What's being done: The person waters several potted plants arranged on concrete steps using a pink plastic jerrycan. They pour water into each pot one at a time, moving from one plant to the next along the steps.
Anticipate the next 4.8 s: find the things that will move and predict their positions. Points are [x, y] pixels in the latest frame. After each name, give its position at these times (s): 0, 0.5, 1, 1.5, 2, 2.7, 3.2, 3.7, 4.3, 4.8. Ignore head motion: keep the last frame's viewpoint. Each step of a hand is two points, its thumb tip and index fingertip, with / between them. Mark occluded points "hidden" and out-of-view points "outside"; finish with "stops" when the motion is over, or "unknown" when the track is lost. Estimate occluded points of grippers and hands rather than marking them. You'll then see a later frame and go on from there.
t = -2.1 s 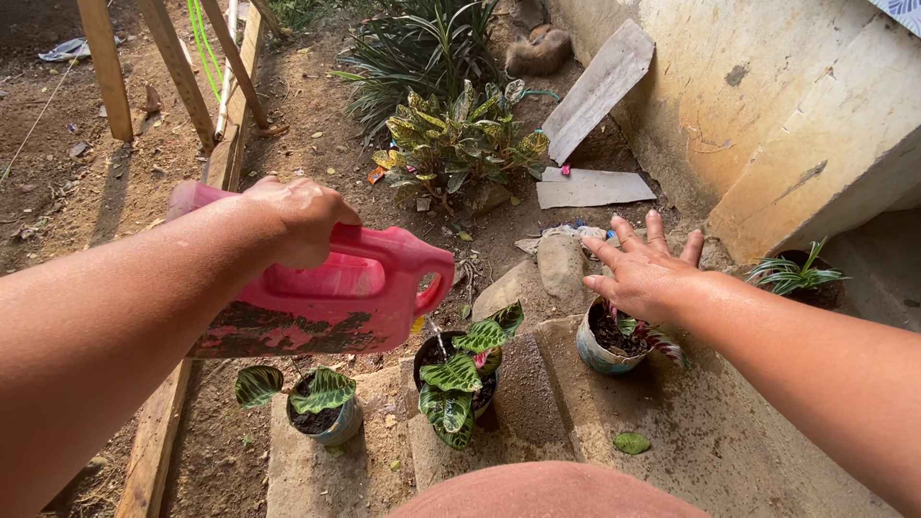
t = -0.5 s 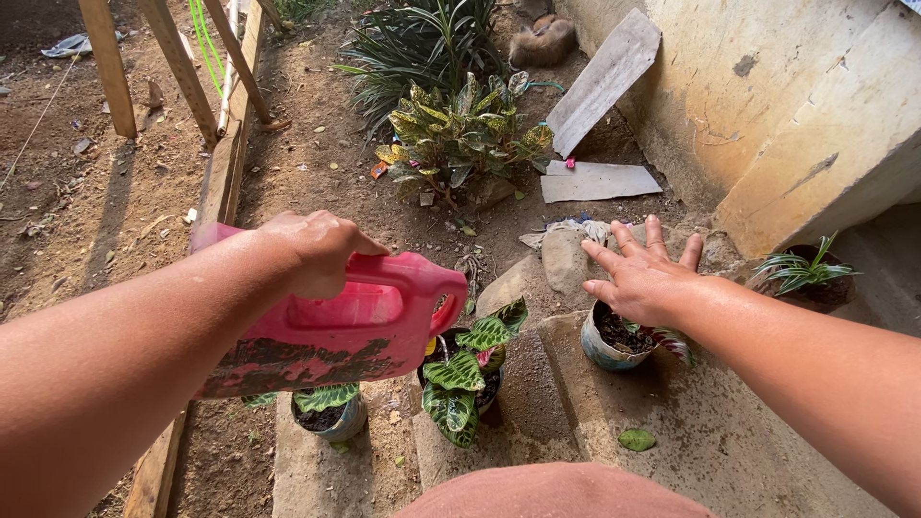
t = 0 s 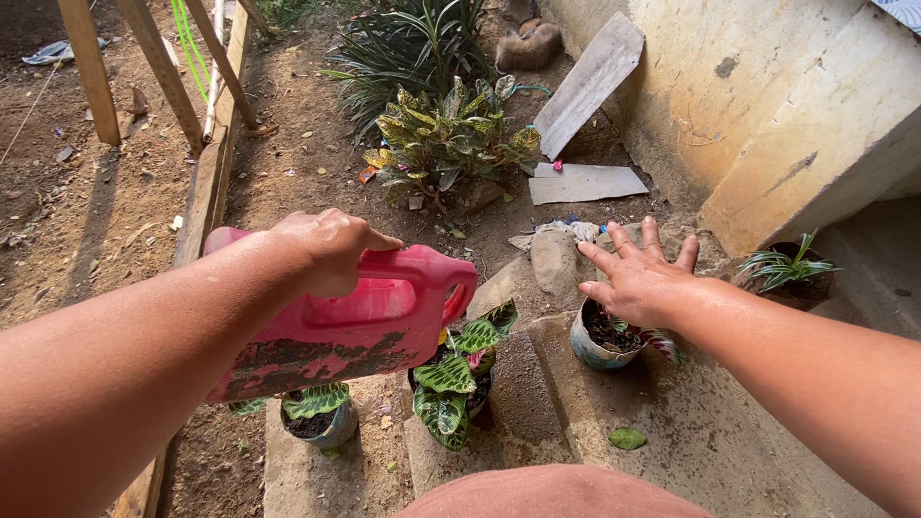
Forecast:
pink plastic jerrycan: [337, 312] [342, 321] [333, 329] [361, 324] [399, 360] [435, 397] [437, 400] [422, 396] [430, 394] [427, 387]
left hand: [334, 271]/[403, 249] [335, 279]/[405, 250] [328, 283]/[399, 252] [352, 276]/[422, 250] [385, 316]/[431, 267] [415, 347]/[430, 285] [408, 357]/[433, 297] [408, 357]/[420, 297] [412, 358]/[430, 301] [408, 353]/[424, 295]
right hand: [583, 287]/[584, 244] [585, 290]/[586, 246] [582, 292]/[584, 247] [585, 280]/[583, 236] [596, 254]/[587, 216] [591, 246]/[578, 210] [587, 250]/[575, 216] [588, 253]/[576, 216] [582, 253]/[569, 217] [591, 255]/[580, 216]

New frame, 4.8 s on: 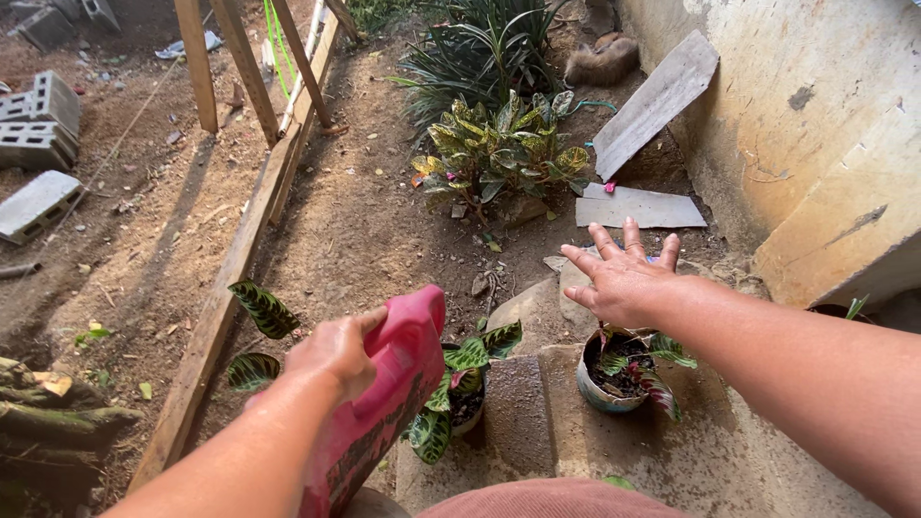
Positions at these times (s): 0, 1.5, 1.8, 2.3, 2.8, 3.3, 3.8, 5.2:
pink plastic jerrycan: [366, 401] [574, 368] [609, 358] [636, 307] [652, 295] [641, 279] [628, 271] [622, 251]
left hand: [349, 365]/[385, 309] [318, 340]/[335, 292] [288, 318]/[266, 249] [226, 323]/[221, 247] [197, 333]/[212, 261] [187, 349]/[210, 278] [185, 385]/[214, 305] [207, 389]/[235, 315]
right hand: [567, 292]/[567, 248] [517, 306]/[536, 321] [570, 320]/[583, 313] [612, 294]/[610, 269] [621, 277]/[614, 234] [601, 259]/[599, 212] [591, 252]/[589, 214] [590, 238]/[578, 202]

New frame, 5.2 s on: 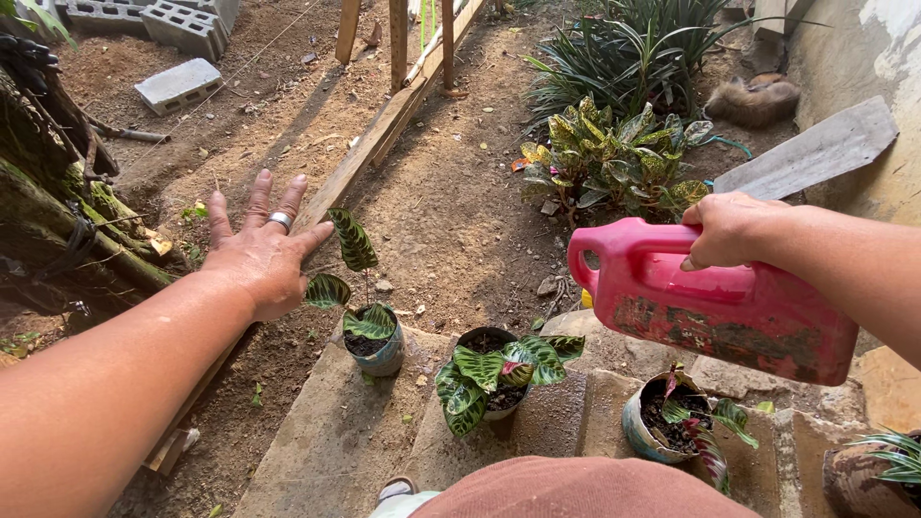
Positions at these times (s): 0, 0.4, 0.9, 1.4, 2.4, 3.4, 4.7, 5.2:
pink plastic jerrycan: [715, 296] [707, 297] [689, 295] [686, 298] [662, 295] [658, 331] [692, 371] [692, 373]
left hand: [292, 281]/[333, 225] [272, 278]/[330, 227] [260, 262]/[312, 216] [248, 257]/[311, 218] [247, 268]/[315, 237] [252, 287]/[323, 253] [269, 333]/[339, 288] [272, 338]/[337, 291]
right hand: [687, 272]/[685, 232] [675, 271]/[674, 233] [662, 265]/[665, 227] [657, 261]/[667, 229] [629, 245]/[652, 227] [625, 291]/[641, 257] [656, 328]/[671, 299] [656, 327]/[673, 298]

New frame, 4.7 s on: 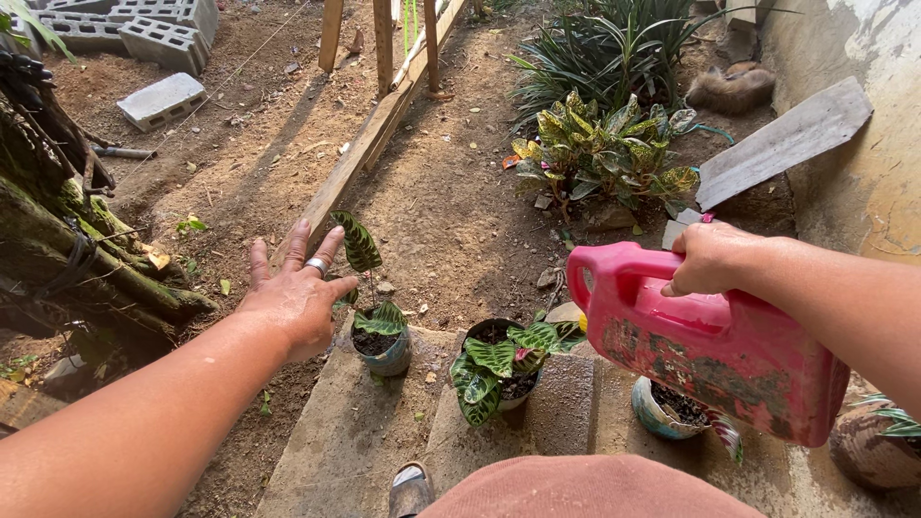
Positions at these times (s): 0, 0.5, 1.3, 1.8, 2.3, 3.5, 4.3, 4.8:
pink plastic jerrycan: [702, 335] [702, 337] [701, 338] [683, 318] [655, 307] [649, 319] [619, 307] [534, 241]
left hand: [299, 324]/[359, 279] [302, 328]/[359, 281] [307, 316]/[353, 273] [295, 303]/[348, 262] [286, 295]/[342, 257] [284, 301]/[338, 263] [255, 292]/[315, 257] [218, 288]/[278, 255]
right hand: [665, 297]/[677, 270] [665, 296]/[678, 269] [660, 295]/[680, 272] [645, 275]/[668, 254] [618, 264]/[642, 245] [610, 254]/[634, 249] [579, 247]/[599, 239] [492, 191]/[495, 182]

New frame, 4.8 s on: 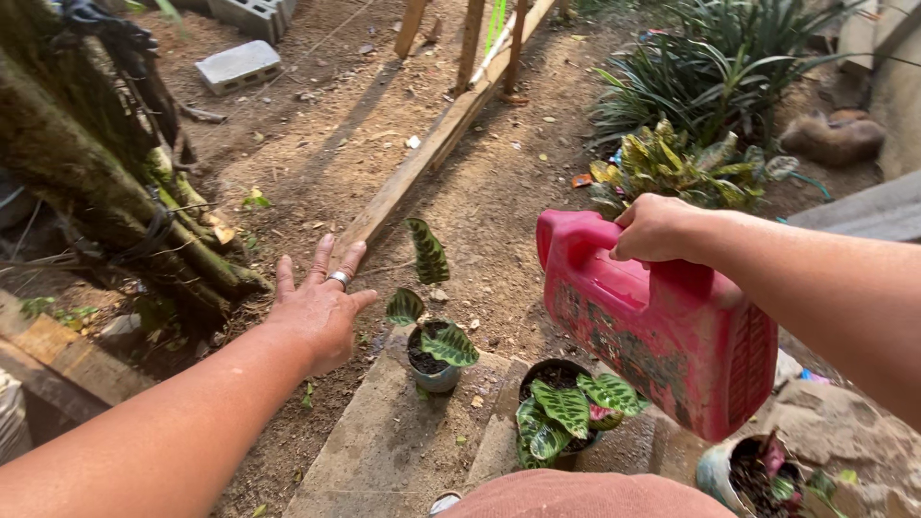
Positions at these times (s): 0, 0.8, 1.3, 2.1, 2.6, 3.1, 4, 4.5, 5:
pink plastic jerrycan: [653, 317] [575, 258] [564, 245] [535, 279] [520, 294] [488, 325] [482, 325] [465, 316] [480, 272]
left hand: [321, 330]/[377, 293] [272, 354]/[327, 297] [304, 318]/[354, 266] [303, 262]/[355, 230] [256, 254]/[319, 227] [271, 243]/[341, 228] [302, 231]/[356, 213] [280, 232]/[353, 217] [265, 220]/[325, 202]
right hand: [615, 255]/[612, 240] [524, 211]/[527, 190] [515, 211]/[516, 194] [490, 237]/[494, 224] [489, 237]/[500, 222] [478, 272]/[481, 250] [481, 274]/[484, 240] [465, 266]/[466, 230] [519, 296]/[516, 262]

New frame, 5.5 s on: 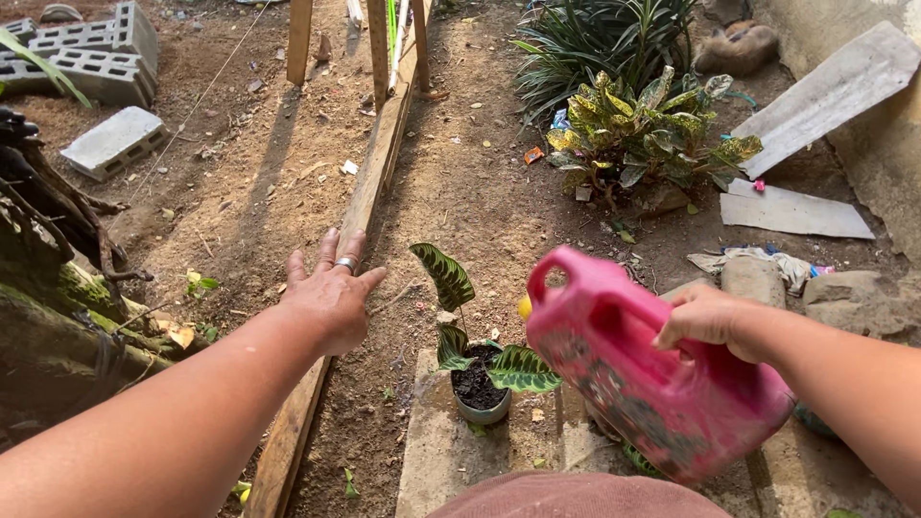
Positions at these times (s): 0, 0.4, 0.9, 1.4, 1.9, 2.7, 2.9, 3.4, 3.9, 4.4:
pink plastic jerrycan: [648, 367] [676, 383] [667, 369] [628, 394] [606, 421] [601, 418] [621, 416] [608, 422] [641, 432] [633, 437]
left hand: [332, 313]/[386, 267] [362, 332]/[413, 284] [367, 356]/[412, 302] [333, 323]/[395, 287] [316, 328]/[384, 293] [322, 318]/[394, 269] [309, 321]/[377, 270] [325, 325]/[383, 274] [337, 327]/[384, 273] [347, 308]/[400, 259]
right hand: [657, 343]/[653, 334] [632, 326]/[659, 335] [612, 300]/[645, 308] [591, 318]/[623, 332] [574, 335]/[605, 346] [588, 351]/[614, 346] [625, 359]/[639, 357] [626, 377]/[628, 357] [661, 386]/[662, 372] [651, 390]/[651, 370]

